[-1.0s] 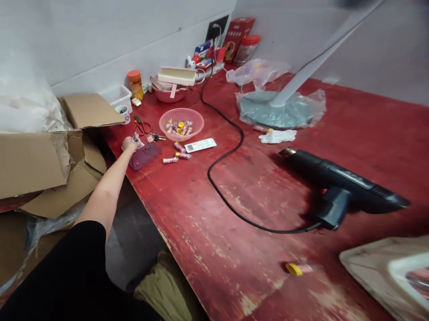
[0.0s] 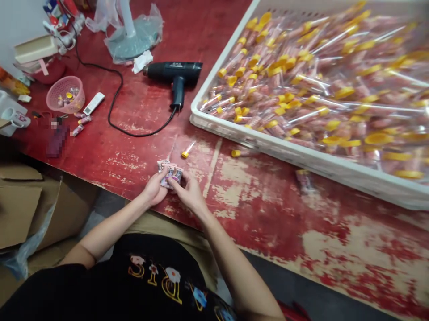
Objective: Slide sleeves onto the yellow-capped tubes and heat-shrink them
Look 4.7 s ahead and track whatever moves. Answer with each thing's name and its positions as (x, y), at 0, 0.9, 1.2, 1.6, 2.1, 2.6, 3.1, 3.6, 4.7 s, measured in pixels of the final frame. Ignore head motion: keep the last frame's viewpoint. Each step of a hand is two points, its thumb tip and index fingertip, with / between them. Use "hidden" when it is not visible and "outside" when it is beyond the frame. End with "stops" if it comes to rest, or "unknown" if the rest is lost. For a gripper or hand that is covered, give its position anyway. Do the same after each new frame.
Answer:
bunch of printed shrink sleeves: (170, 174) (154, 186) (146, 182) (148, 179) (143, 176) (150, 179) (160, 175) (162, 168) (159, 167)
yellow-capped clear tube: (188, 150) (188, 150) (188, 150) (188, 150) (196, 169) (175, 191) (174, 176) (177, 170) (175, 172)
left hand: (170, 164)/(174, 168) (159, 175)/(163, 177) (154, 170)/(157, 174) (165, 175)/(159, 179) (154, 164)/(151, 173) (165, 177)/(163, 180) (179, 182)/(169, 179) (180, 175)/(171, 171) (173, 177)/(169, 171)
right hand: (166, 178)/(169, 172) (167, 188)/(167, 187) (174, 184)/(177, 182) (170, 176)/(171, 182) (184, 168)/(191, 158) (181, 198)/(176, 186) (218, 233)/(218, 222) (197, 288)/(193, 275) outside/(208, 318)

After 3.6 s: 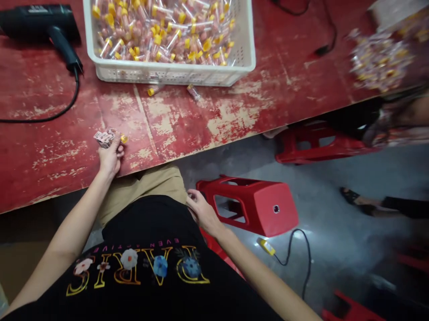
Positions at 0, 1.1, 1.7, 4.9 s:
bunch of printed shrink sleeves: (105, 137) (102, 139) (113, 130) (107, 131)
white power bank: hidden (196, 211) (260, 275) (220, 184)
left hand: (123, 132)/(114, 138) (119, 138)/(114, 139) (134, 138)/(124, 132) (126, 132)/(116, 134)
right hand: (187, 206)/(180, 203) (205, 223)/(201, 213) (259, 282)/(255, 285) unknown

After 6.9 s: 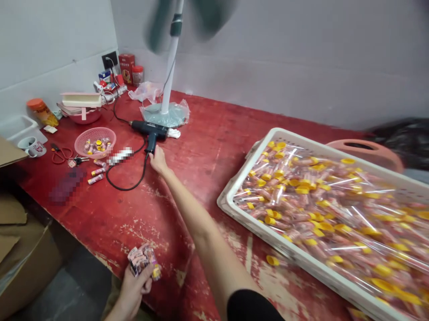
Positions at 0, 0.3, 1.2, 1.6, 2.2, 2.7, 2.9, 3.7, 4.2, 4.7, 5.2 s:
bunch of printed shrink sleeves: (139, 258) (154, 245) (232, 282) (203, 298) (196, 281) (181, 270) (181, 270) (190, 272) (195, 283) (186, 283) (187, 281)
yellow-capped clear tube: (153, 266) (167, 251) (239, 283) (218, 293) (214, 282) (207, 255) stops
yellow-capped clear tube: (278, 261) (278, 261) (278, 261) (278, 261) (278, 261) (278, 261) (278, 261) (296, 276) (244, 317) outside outside
left hand: (154, 264)/(149, 267) (170, 255)/(163, 252) (274, 313)/(240, 288) outside/(215, 308) (222, 297)/(205, 269) (197, 270)/(191, 251) (198, 268)/(191, 252) (219, 281)/(199, 259) (231, 302)/(205, 268) (217, 291)/(197, 267) (219, 292)/(196, 263)
right hand: (152, 157)/(156, 148) (232, 231)/(230, 222) outside/(264, 303) outside/(240, 320) (232, 309)/(230, 299) (206, 283)/(208, 288) (205, 283)/(207, 282) (285, 283)/(285, 264) (231, 311)/(228, 309) outside/(266, 319) outside

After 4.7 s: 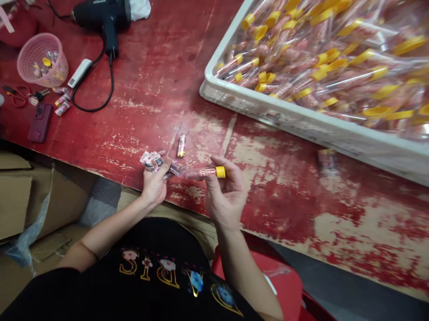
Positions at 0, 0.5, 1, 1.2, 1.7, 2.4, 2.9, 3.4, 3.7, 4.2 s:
bunch of printed shrink sleeves: (152, 162) (152, 161) (151, 177) (155, 184) (152, 197) (155, 174) (166, 165) (148, 167) (139, 168) (138, 162)
yellow-capped clear tube: (206, 173) (212, 179) (188, 203) (189, 204) (187, 208) (207, 152) (196, 147) stops
yellow-capped tube with printed sleeve: (328, 161) (328, 161) (328, 161) (328, 161) (328, 161) (328, 161) (319, 152) (217, 136) (140, 121) (129, 88)
left hand: (175, 157)/(164, 152) (176, 156)/(163, 149) (176, 177)/(166, 165) (183, 195)/(172, 172) (184, 211)/(171, 174) (165, 166)/(164, 161) (184, 161)/(178, 158) (161, 160)/(158, 160) (149, 161)/(146, 162) (147, 150)/(146, 154)
right hand: (208, 176)/(213, 160) (221, 186)/(218, 175) (204, 218)/(200, 205) (197, 219)/(201, 200) (195, 220)/(201, 214) (208, 162)/(207, 158) (294, 152)/(300, 150) (217, 137)/(221, 126) (142, 115)/(149, 115) unknown

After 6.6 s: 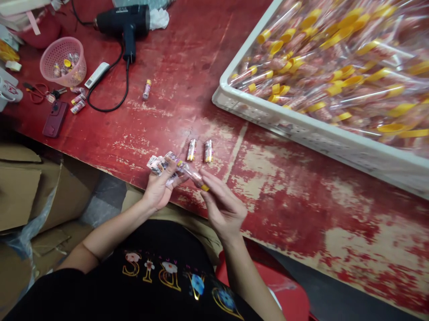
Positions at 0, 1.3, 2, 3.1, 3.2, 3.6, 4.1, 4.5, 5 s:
bunch of printed shrink sleeves: (162, 167) (172, 169) (174, 164) (164, 163) (164, 164) (167, 168) (169, 168) (171, 169) (174, 171)
yellow-capped clear tube: (194, 177) (193, 171) (217, 145) stops
yellow-capped clear tube: hidden hidden hidden (216, 159) (223, 164) (212, 173) (222, 183) (217, 188) (207, 178)
left hand: (176, 159)/(172, 160) (195, 171)/(189, 167) (188, 156)/(183, 156) (183, 152)/(173, 159) (181, 150)/(173, 160) (182, 153)/(177, 160) (182, 152)/(176, 162) (184, 157)/(177, 165) (192, 165)/(181, 164)
right hand: (202, 194)/(202, 180) (203, 183)/(204, 178) (275, 72)/(278, 77) (215, 163)/(205, 160) (219, 170)/(214, 161) (214, 177)/(226, 159) (218, 189)/(228, 176) (215, 192)/(224, 181) (211, 195)/(213, 177)

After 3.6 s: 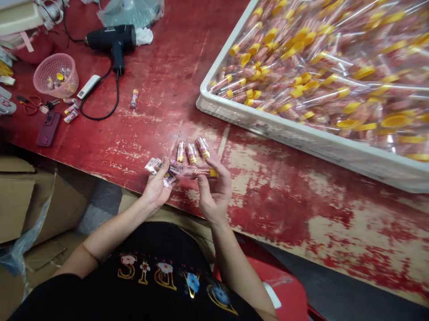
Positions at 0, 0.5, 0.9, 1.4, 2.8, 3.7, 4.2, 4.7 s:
bunch of printed shrink sleeves: (159, 170) (160, 170) (162, 172) (164, 173) (168, 174) (167, 164) (162, 167) (160, 168)
yellow-capped clear tube: (198, 172) (208, 181) (203, 185) (194, 177) (187, 177) (210, 141) stops
left hand: (171, 155)/(168, 163) (171, 155)/(166, 164) (173, 159)/(168, 167) (180, 166)/(171, 166) (195, 184)/(182, 158) (181, 165)/(173, 160) (174, 157)/(170, 157) (176, 160)/(169, 164)
right hand: (200, 176)/(209, 159) (206, 187)/(212, 174) (203, 190)/(208, 179) (200, 193)/(199, 176) (196, 187)/(195, 181) (275, 94)/(272, 91) (183, 160)/(183, 160) (196, 160)/(192, 167)

